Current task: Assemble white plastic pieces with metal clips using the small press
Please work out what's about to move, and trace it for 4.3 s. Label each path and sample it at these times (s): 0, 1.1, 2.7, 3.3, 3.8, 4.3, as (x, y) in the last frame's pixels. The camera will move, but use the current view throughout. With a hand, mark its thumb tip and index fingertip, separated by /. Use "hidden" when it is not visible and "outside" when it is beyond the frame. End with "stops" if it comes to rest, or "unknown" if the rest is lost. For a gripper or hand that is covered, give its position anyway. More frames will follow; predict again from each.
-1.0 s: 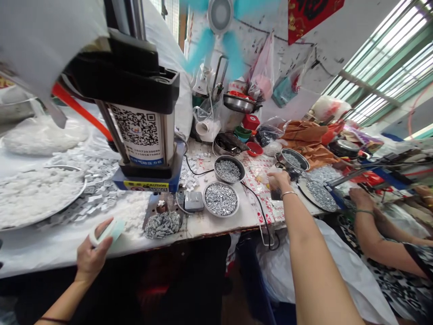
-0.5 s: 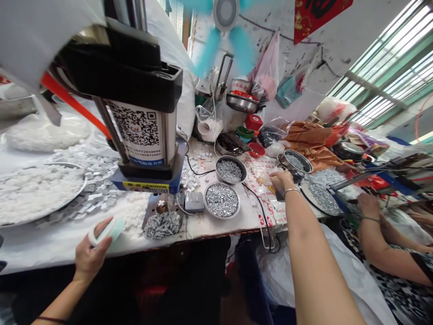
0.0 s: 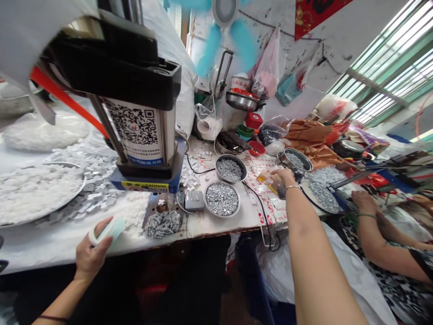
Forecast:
mint green bottle lid: (108, 232) (103, 240) (281, 151) (263, 151) stops
translucent drinking bottle: (280, 186) (276, 181) (262, 163) (252, 162) (254, 159) (254, 159)
left hand: (111, 233)/(110, 220) (108, 243)/(112, 221) (105, 228)/(108, 221) (114, 228)/(116, 223) stops
right hand: (271, 174)/(282, 171) (270, 171)/(281, 164) (264, 157)/(293, 147) (252, 155)/(271, 151) (263, 170)/(277, 166) (261, 169)/(270, 169)

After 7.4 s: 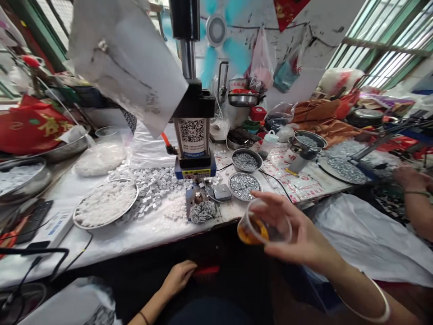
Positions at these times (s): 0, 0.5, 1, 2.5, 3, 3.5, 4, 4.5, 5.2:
clear plastic cup of tea: (262, 224) (288, 160) (284, 164) (282, 159) (282, 159) (282, 159) (282, 159) (282, 159) hidden
white paper tissue: hidden hidden hidden hidden hidden (226, 108) (220, 107) (228, 99) (191, 239)
left hand: (194, 268)/(200, 268) (148, 233)/(150, 222) (150, 225)/(146, 213) (159, 220)/(164, 210) (159, 220)/(164, 210) (159, 221)/(163, 211) (160, 220)/(163, 211) (160, 220)/(164, 210) (175, 243)/(184, 236)
right hand: (266, 246)/(257, 195) (282, 164)/(295, 161) (285, 160)/(289, 154) unknown

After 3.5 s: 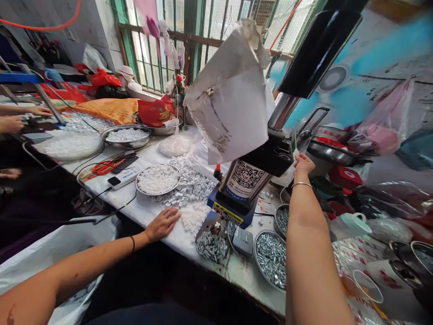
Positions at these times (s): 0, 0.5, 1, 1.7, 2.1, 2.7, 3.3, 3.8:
white paper tissue: (296, 155) (290, 150) (305, 148) (178, 272) (169, 226) (168, 228) (165, 233) (168, 282)
left hand: (173, 221)/(181, 215) (174, 221)/(182, 215) (174, 221)/(182, 215) (168, 260)/(180, 259) (167, 232)/(174, 221) (162, 241)/(171, 231) (162, 234)/(168, 231) (167, 276)/(182, 284)
right hand: (296, 156)/(297, 155) (285, 160)/(289, 157) (311, 150)/(307, 149) (159, 290)/(162, 272) (152, 306)/(145, 296) (164, 304)/(158, 293) (166, 293)/(161, 281) (187, 275)/(181, 268)

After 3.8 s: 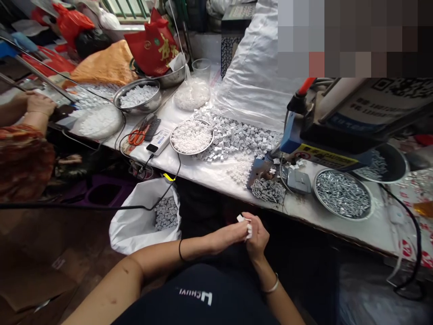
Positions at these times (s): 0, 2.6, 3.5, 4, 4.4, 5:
white paper tissue: (246, 227) (399, 219) stops

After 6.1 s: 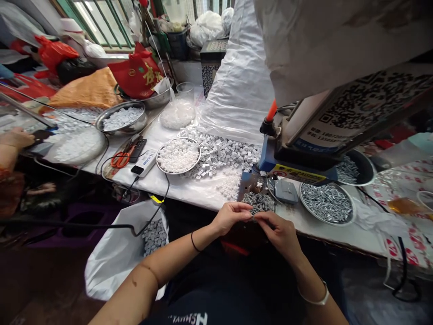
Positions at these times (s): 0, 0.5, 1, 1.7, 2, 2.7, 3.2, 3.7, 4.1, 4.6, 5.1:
small metal clip: (253, 213) (251, 210) (255, 221) (245, 244) (246, 247) (254, 214) (258, 201) (262, 190) (264, 183) stops
small white plastic piece: hidden hidden hidden hidden (229, 168) (247, 212) (247, 210) (254, 195) (260, 185) stops
left hand: (252, 217)/(253, 209) (250, 213)/(252, 206) (225, 159)/(221, 148) (228, 171)/(232, 169) (229, 172)/(234, 168) (245, 208)/(248, 206) (247, 206)/(249, 207) (254, 200)/(256, 203) (263, 190)/(261, 177) (263, 189)/(263, 179) (263, 188)/(264, 184)
right hand: (258, 218)/(253, 218) (254, 216)/(250, 212) (259, 226)/(256, 220) (246, 250)/(244, 245) (249, 251)/(248, 245) (254, 216)/(252, 213) (249, 219)/(243, 210) (258, 209)/(253, 203) (266, 182)/(265, 181) (263, 184)/(258, 184) (272, 189)/(266, 182)

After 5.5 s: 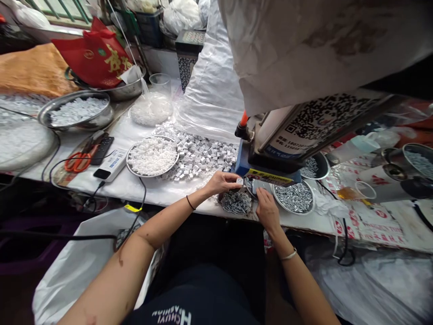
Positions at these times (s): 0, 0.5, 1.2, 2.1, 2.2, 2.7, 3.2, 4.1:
small metal clip: (242, 187) (239, 195) (242, 199) (239, 203) (239, 203) (238, 204) hidden hidden
small white plastic piece: (239, 181) (236, 195) (233, 200) (235, 203) (235, 203) (234, 205) hidden hidden
left hand: (241, 186)/(241, 182) (237, 197)/(239, 193) (236, 204)/(234, 200) (236, 205)/(237, 202) (236, 205)/(237, 202) (235, 206)/(238, 203) (238, 206)/(240, 198) (241, 188)/(242, 179)
right hand: (260, 201)/(255, 189) (240, 197)/(240, 193) (245, 200)/(244, 199) (242, 205)/(238, 203) (241, 205)/(237, 203) (240, 206)/(237, 204) (239, 204)/(238, 201) (241, 185)/(235, 184)

